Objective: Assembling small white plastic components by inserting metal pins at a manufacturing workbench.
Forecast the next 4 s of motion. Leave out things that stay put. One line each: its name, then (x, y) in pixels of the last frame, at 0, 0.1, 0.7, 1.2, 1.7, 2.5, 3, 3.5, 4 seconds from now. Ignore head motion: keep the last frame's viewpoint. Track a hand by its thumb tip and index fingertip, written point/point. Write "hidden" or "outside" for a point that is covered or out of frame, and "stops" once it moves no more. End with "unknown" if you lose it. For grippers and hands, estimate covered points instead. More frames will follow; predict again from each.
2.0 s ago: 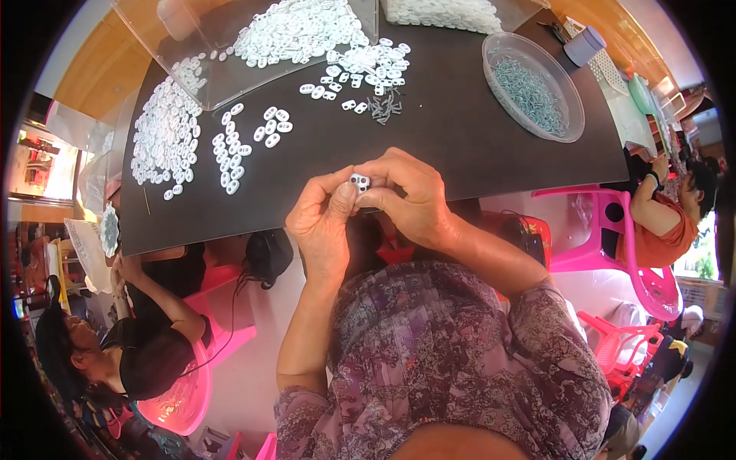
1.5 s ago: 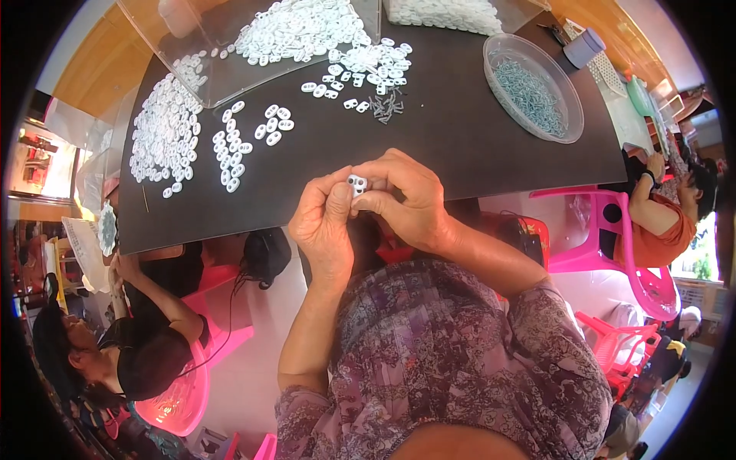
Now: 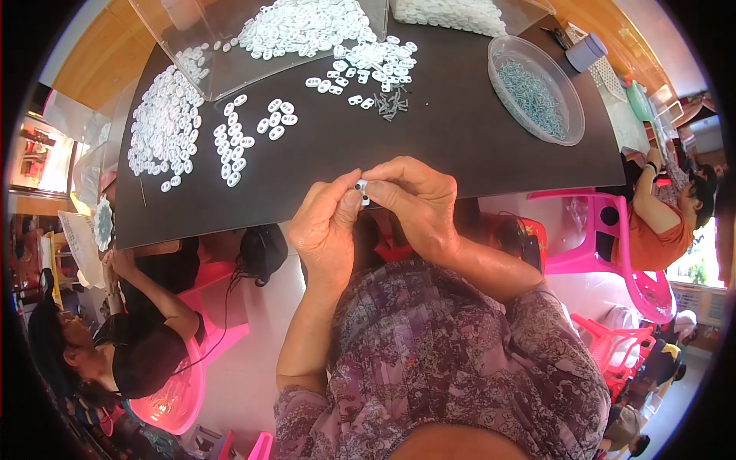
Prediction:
left hand: (359, 192)/(355, 173) (360, 190)/(354, 171) (368, 198)/(360, 173) (369, 198)/(360, 173) (368, 197)/(357, 174) (357, 200)/(350, 178) (354, 196)/(356, 182) (351, 194)/(355, 177) (346, 198)/(354, 188)
right hand: (371, 184)/(369, 180) (371, 183)/(369, 179) (374, 185)/(372, 180) (374, 186)/(371, 181) (374, 188)/(370, 180) (363, 206)/(367, 183) (369, 204)/(370, 185) (367, 202)/(370, 181) (366, 197)/(367, 185)

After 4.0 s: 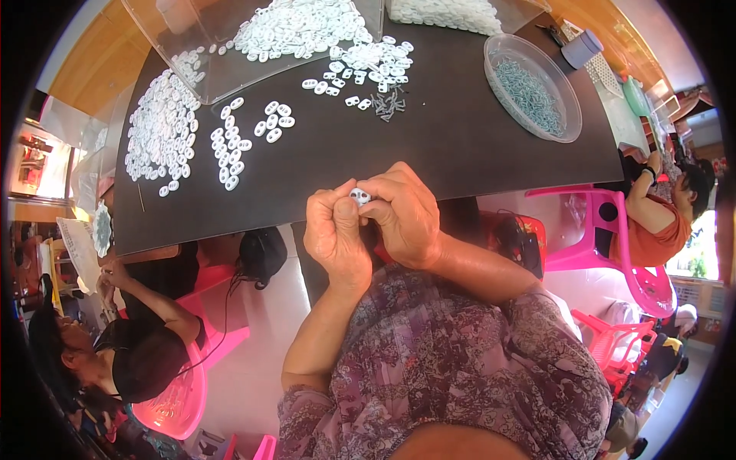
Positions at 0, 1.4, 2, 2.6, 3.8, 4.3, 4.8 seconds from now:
white plastic assembly with pins: (360, 197) outside hidden hidden hidden hidden hidden
small white two-hole plastic insert: (352, 100) hidden (356, 119) (360, 144) (365, 167) (360, 166) (358, 169)
small metal pin: hidden hidden hidden hidden hidden (421, 96) (367, 172)
left hand: (345, 199)/(353, 190) (341, 108)/(345, 104) (347, 124)/(347, 115) (355, 149)/(352, 146) (358, 169)/(363, 166) stops
right hand: (365, 198)/(366, 186) outside (385, 101)/(379, 94) (370, 152)/(369, 153) (402, 87)/(406, 88) (426, 94)/(429, 94) (378, 174)/(377, 168)

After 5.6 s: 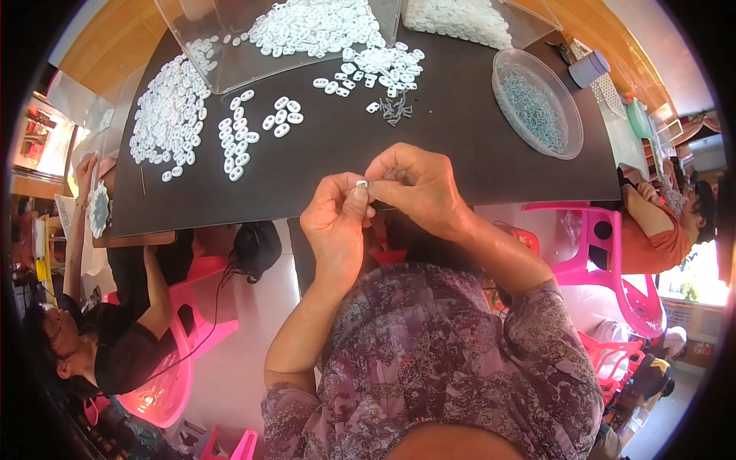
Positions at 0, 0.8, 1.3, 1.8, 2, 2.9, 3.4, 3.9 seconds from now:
small white two-hole plastic insert: (361, 184) (326, 165) (328, 163) (329, 163) (332, 162) (339, 172) (341, 179) (341, 183)
white oval two-hole plastic shell: (331, 87) hidden hidden (354, 153) (356, 169) (365, 173) (361, 171) (355, 175)
small metal pin: hidden hidden hidden (341, 165) (343, 166) (351, 176) hidden hidden
small metal pin: hidden hidden hidden (342, 163) (345, 163) (352, 174) (351, 177) hidden
left hand: (366, 185)/(366, 184) (328, 165)/(334, 165) (328, 165)/(332, 163) (327, 164)/(330, 161) (331, 164)/(334, 161) (339, 174)/(340, 169) (345, 184)/(342, 171) (345, 186)/(342, 175)
right hand: (372, 187)/(374, 179) (340, 86)/(346, 83) (334, 89)/(338, 86) (361, 138)/(358, 151) (359, 158)/(356, 167) (370, 166)/(361, 165) (370, 163)/(363, 158) (364, 170)/(360, 161)

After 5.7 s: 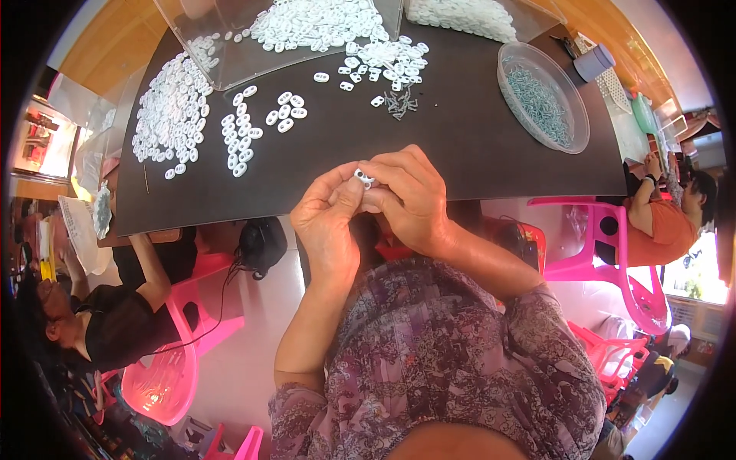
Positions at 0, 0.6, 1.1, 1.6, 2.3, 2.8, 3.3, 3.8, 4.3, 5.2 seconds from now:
white oval two-hole plastic shell: (362, 177) (364, 179) (362, 186) (358, 186) (361, 200) (361, 206) (365, 190) hidden hidden hidden
small white two-hole plastic insert: (346, 86) (346, 86) (346, 86) (346, 86) (346, 86) (346, 86) (346, 86) (346, 86) (352, 104) (362, 140)
left hand: (356, 179)/(356, 165) (357, 183)/(355, 169) (349, 192)/(352, 180) (345, 193)/(348, 181) (346, 206)/(351, 190) (349, 206)/(351, 194) (346, 194)/(355, 178) (313, 87)/(328, 74) (331, 97)/(341, 91) (357, 147)/(358, 138)
right hand: (373, 189)/(367, 167) (370, 194)/(368, 172) (369, 197)/(366, 176) (361, 203)/(363, 179) (358, 209)/(367, 188) (357, 210)/(367, 195) (362, 197)/(371, 180) outside outside (428, 110)/(421, 106)

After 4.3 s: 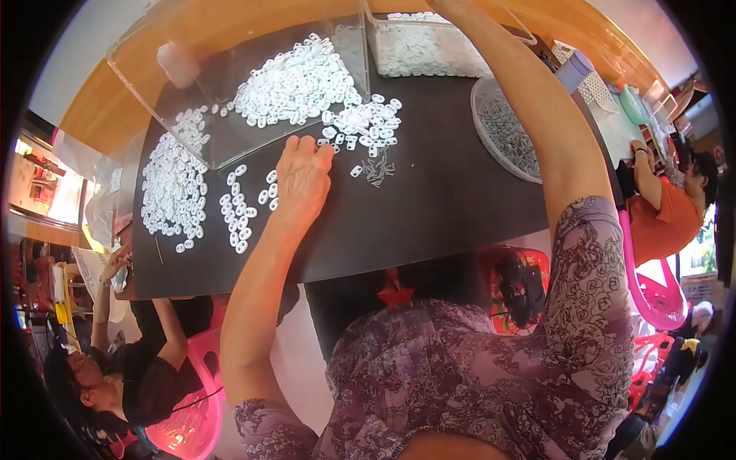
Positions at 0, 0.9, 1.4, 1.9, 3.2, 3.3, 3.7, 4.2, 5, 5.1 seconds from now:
small white two-hole plastic insert: (331, 177) (345, 212) (347, 225) (349, 234) (346, 250) (346, 248) (344, 242) stops
left hand: (316, 166)/(323, 159) (342, 216)/(341, 209) (349, 230)/(344, 222) (350, 233)/(349, 226) (349, 248)/(350, 247) (347, 247)/(349, 245) (343, 240)/(345, 239) unknown
right hand: outside (407, 167)/(399, 165) (414, 171)/(413, 173) (372, 227)/(371, 214) (360, 245)/(362, 238) (361, 244)/(362, 237) (406, 166)/(400, 159) (433, 188)/(419, 183) (365, 238)/(363, 227) (361, 241)/(358, 231)

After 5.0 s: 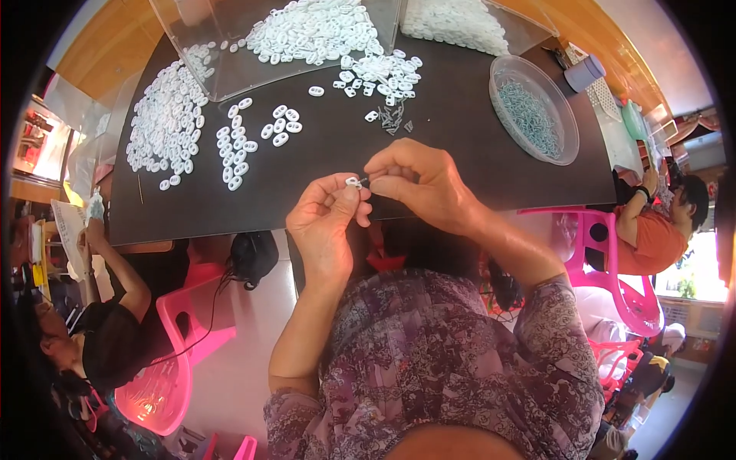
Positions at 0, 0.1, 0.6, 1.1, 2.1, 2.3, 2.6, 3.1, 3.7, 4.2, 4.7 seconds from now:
white oval two-hole plastic shell: (316, 91) (316, 91) (316, 91) (316, 91) (343, 116) (368, 147) (371, 162) (362, 171) (355, 179) (361, 182) (356, 178)
left hand: (353, 184)/(355, 178) (353, 185)/(355, 178) (355, 188)/(359, 183) (349, 177)/(353, 170) (348, 176)/(351, 166) (347, 176)/(347, 161) (352, 182)/(350, 167) (355, 187)/(353, 172) (355, 188)/(344, 169) (365, 189)/(357, 168) (354, 181)/(352, 167)
right hand: (380, 183)/(378, 172) (374, 186)/(372, 176) (370, 186)/(377, 186) (388, 109)/(385, 104) (350, 118)/(348, 110) (374, 145)/(365, 139) (378, 159)/(370, 154) (369, 168)/(362, 162) (365, 174)/(363, 173) (371, 177)/(367, 178) (370, 194)/(364, 171)

